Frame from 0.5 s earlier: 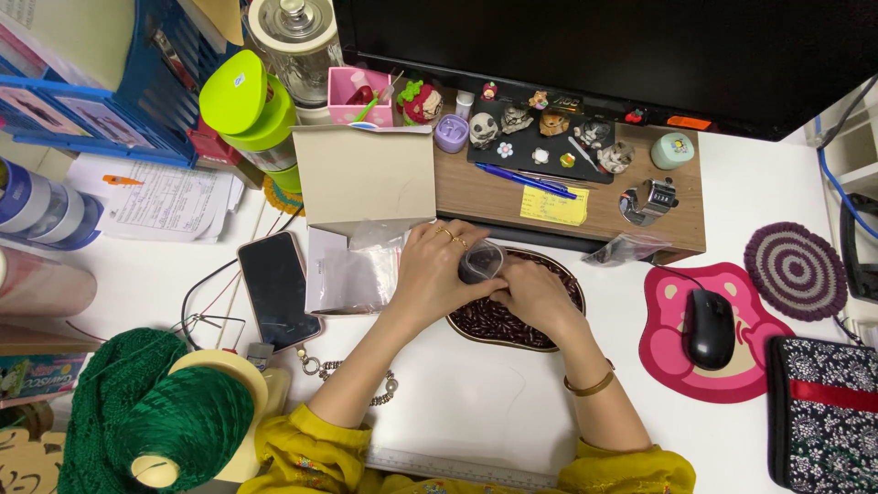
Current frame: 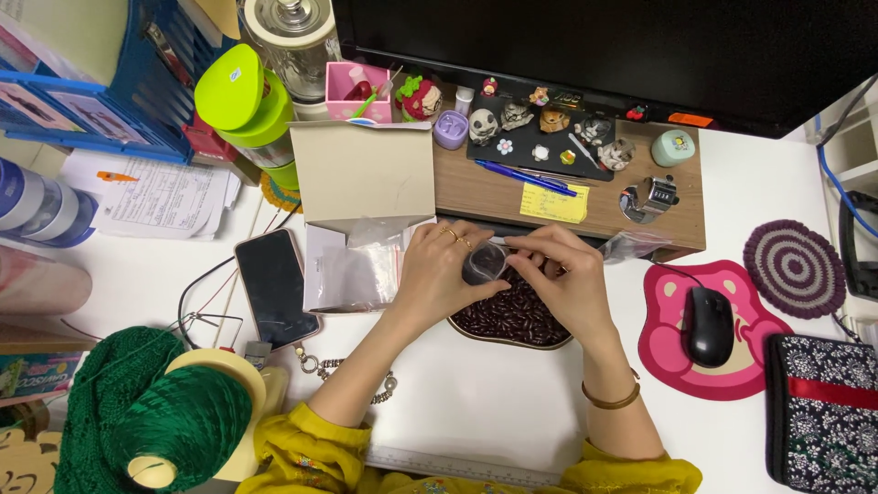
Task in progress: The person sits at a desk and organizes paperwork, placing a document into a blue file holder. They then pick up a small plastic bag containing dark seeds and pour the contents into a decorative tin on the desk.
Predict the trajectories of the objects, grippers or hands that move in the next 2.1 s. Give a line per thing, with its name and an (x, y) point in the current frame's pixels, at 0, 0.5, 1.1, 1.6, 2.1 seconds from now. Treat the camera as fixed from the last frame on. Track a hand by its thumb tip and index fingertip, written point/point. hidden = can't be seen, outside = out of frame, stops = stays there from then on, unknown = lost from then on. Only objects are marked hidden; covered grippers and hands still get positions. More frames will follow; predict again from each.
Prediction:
right hand: (514, 253)/(511, 242) (525, 307)/(531, 295) (512, 264)/(508, 251) (512, 245)/(513, 235) (513, 297)/(515, 296)

